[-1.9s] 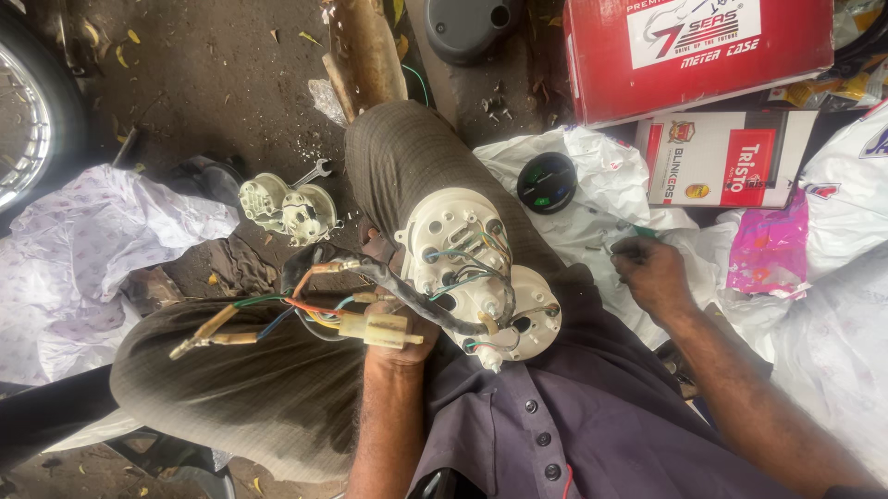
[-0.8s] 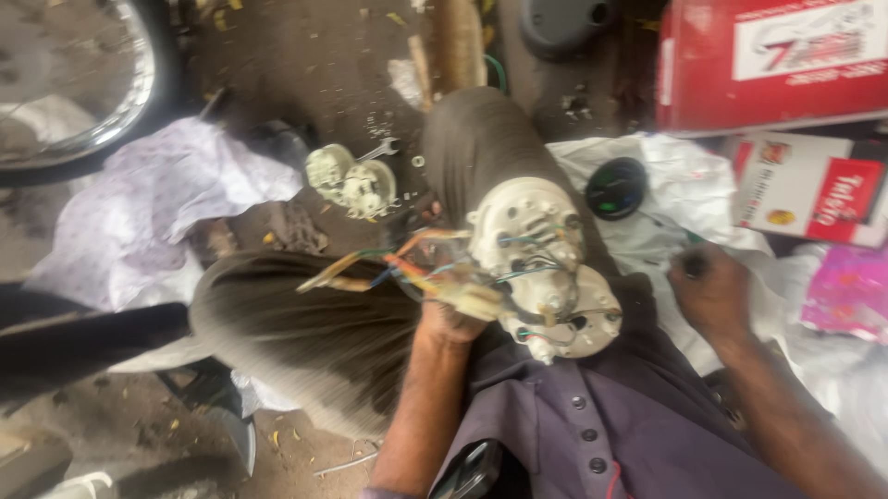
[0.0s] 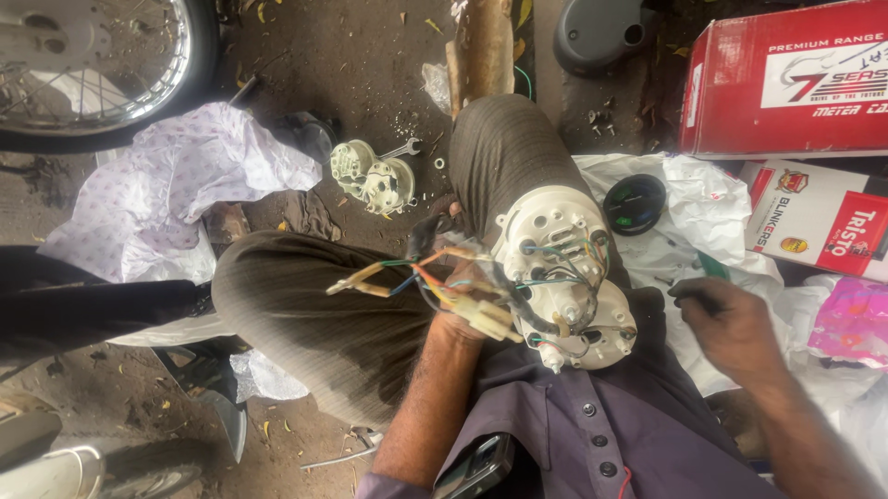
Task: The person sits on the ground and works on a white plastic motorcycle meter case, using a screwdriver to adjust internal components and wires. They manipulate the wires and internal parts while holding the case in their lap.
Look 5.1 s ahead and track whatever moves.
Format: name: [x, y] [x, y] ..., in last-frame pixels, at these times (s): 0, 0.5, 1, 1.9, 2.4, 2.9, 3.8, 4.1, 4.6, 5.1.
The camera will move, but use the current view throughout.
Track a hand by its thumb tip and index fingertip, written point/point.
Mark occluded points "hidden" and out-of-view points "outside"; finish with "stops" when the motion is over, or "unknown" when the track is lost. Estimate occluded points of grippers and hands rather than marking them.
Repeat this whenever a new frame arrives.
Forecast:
white plastic meter case with wiring harness: [562, 277] [563, 275] [561, 271] [614, 257] [637, 268] [679, 297] [700, 298] [699, 297] [697, 300] [691, 314]
fuel gauge unit with black dial and metal body: hidden hidden hidden hidden hidden [693, 261] [706, 248] [698, 242] [690, 247] [668, 270]
left hand: [469, 274]/[492, 256] [463, 268]/[501, 238] [513, 268]/[529, 213] [623, 299]/[605, 221] [662, 326]/[618, 239] [718, 404]/[721, 316] [696, 281]/[698, 259] [681, 274]/[682, 251] [678, 280]/[684, 257] [645, 292]/[650, 279]
right hand: [682, 301]/[678, 288] [671, 277]/[664, 263] [642, 257]/[627, 240] [705, 273]/[676, 241] [761, 269]/[681, 245] [799, 245]/[796, 227] [785, 235]/[763, 227] [741, 250]/[733, 256] [751, 251]/[743, 255] [784, 270]/[733, 269]

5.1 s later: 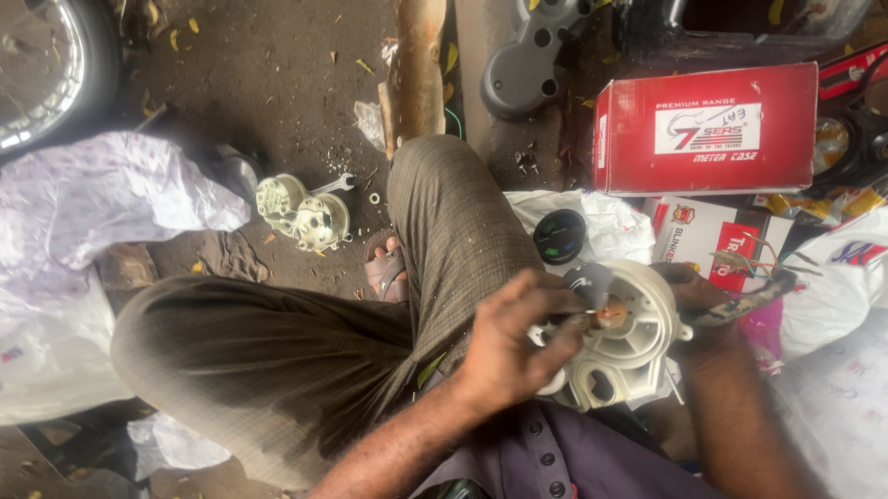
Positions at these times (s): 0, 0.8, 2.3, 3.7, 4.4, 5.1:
white plastic meter case with wiring harness: [620, 337] [598, 338] [614, 339] stops
fuel gauge unit with black dial and metal body: [599, 301] [546, 326] [607, 311] stops
left hand: [582, 321]/[585, 309] [526, 319]/[530, 312] [600, 348]/[607, 324] stops
right hand: [690, 292]/[650, 292] [654, 291]/[637, 284] [653, 294]/[624, 292] stops

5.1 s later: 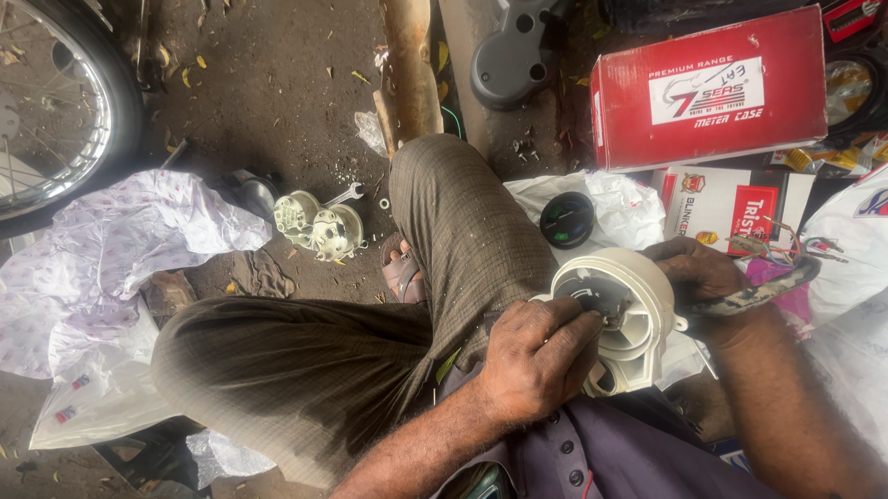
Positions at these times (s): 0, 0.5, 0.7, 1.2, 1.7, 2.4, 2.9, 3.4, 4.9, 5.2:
white plastic meter case with wiring harness: [619, 322] [620, 322] [620, 322] [625, 325] [630, 325] [631, 332] [631, 328] [607, 321] [513, 329] [483, 329]
fuel gauge unit with black dial and metal body: [594, 297] [598, 297] [598, 296] [599, 299] [602, 300] [607, 304] [605, 294] [572, 290] hidden hidden
small brass screw: hidden hidden hidden hidden hidden hidden hidden hidden [535, 272] [495, 272]
left hand: [595, 335]/[599, 316] [600, 338]/[604, 316] [599, 338]/[603, 315] [603, 334]/[606, 315] [607, 338]/[608, 315] [597, 341]/[606, 314] [597, 327]/[609, 303] [568, 331]/[579, 301] [507, 338]/[486, 311] [490, 311]/[457, 301]
right hand: [659, 272]/[630, 274] [660, 271]/[628, 274] [660, 271]/[632, 274] [664, 281]/[634, 276] [673, 281]/[643, 272] [674, 280]/[642, 273] [666, 278]/[639, 273] [652, 268]/[634, 269] [554, 271]/[545, 263] [521, 282]/[514, 268]

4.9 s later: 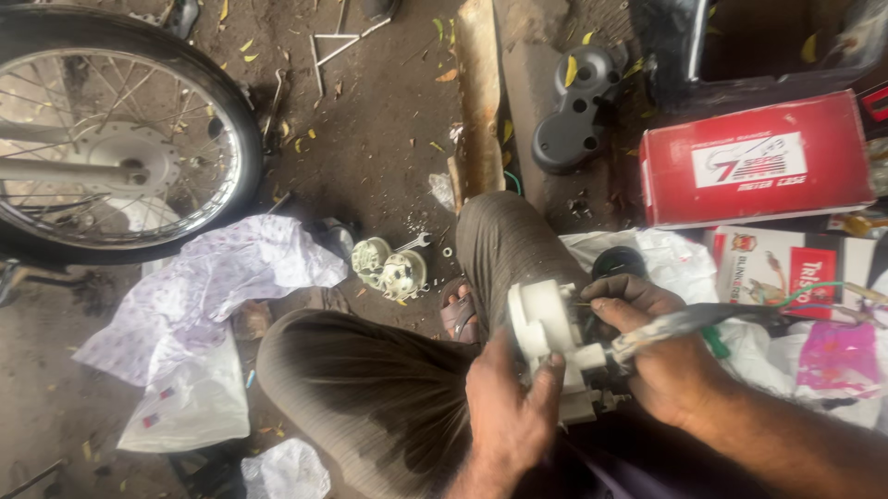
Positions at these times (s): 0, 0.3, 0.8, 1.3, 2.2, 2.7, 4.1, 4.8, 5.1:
white plastic meter case with wiring harness: [562, 349] [535, 348] [535, 339] [580, 343] [589, 334] stops
small brass screw: [581, 305] [548, 300] [573, 278] [657, 268] [631, 304] [628, 305] [625, 307] [610, 309] [593, 310]
left hand: [560, 348]/[539, 330] [543, 329]/[512, 324] [453, 305]/[497, 284] [531, 331]/[549, 284] [539, 318]/[557, 280] [533, 317]/[547, 279] [531, 317]/[550, 292] stops
right hand: [599, 304]/[591, 298] [570, 308]/[564, 299] [596, 290]/[581, 280] [684, 272]/[666, 269] [656, 310]/[641, 300] [657, 307]/[641, 299] [653, 309]/[637, 298] [638, 317]/[622, 301] [613, 319]/[603, 305]

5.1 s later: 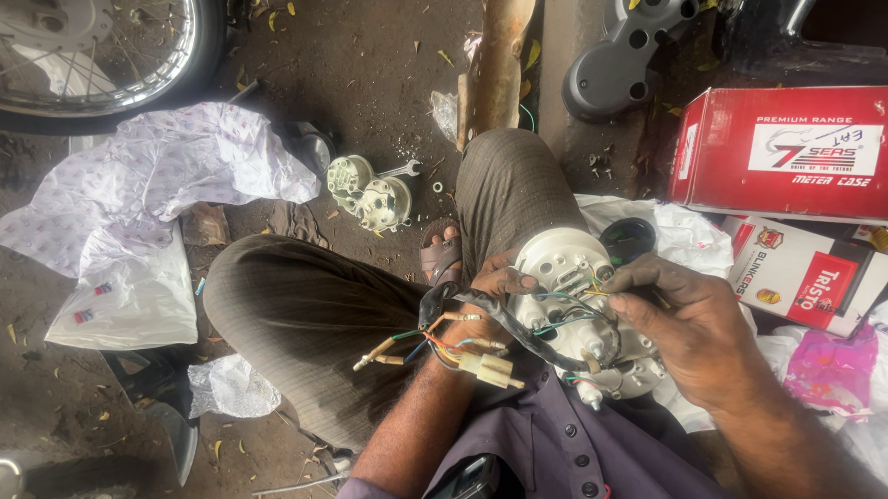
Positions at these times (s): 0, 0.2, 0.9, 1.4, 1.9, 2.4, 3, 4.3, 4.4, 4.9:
left hand: [527, 282]/[552, 261] [528, 285]/[555, 263] [545, 291]/[566, 265] [547, 293]/[566, 276] [534, 271]/[544, 264] [526, 266]/[538, 263] [531, 266]/[543, 257] [548, 277]/[572, 264] [549, 285]/[572, 264] [553, 286]/[572, 269]
right hand: [620, 307]/[612, 289] [603, 300]/[597, 283] [598, 308]/[591, 293] [587, 308]/[592, 294] [648, 273]/[650, 257] [657, 304]/[648, 287] [638, 314]/[630, 295] [604, 335]/[595, 300] [605, 329]/[601, 298] [617, 326]/[609, 307]

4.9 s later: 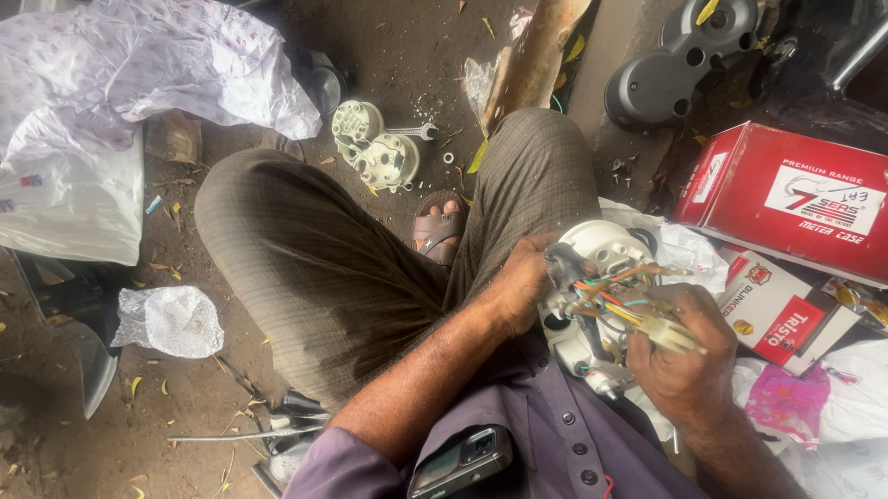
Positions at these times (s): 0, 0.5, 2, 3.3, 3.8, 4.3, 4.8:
white plastic meter case with wiring harness: [597, 306] [597, 307] [594, 308] [595, 309] [560, 300] [595, 262] [593, 258]
green-handled screwdriver: [674, 432] [674, 432] [674, 432] [674, 432] [681, 367] [684, 330] [661, 326]
left hand: [579, 271]/[598, 259] [581, 269]/[599, 256] [581, 269]/[600, 261] [582, 273]/[594, 271] [529, 260]/[529, 244] [544, 210]/[558, 192] [546, 210]/[560, 192]
right hand: [642, 317]/[640, 298] [644, 320]/[645, 301] [629, 308]/[633, 296] [635, 331]/[616, 307] [673, 327]/[670, 298] [648, 333]/[654, 318] [644, 321]/[644, 316]

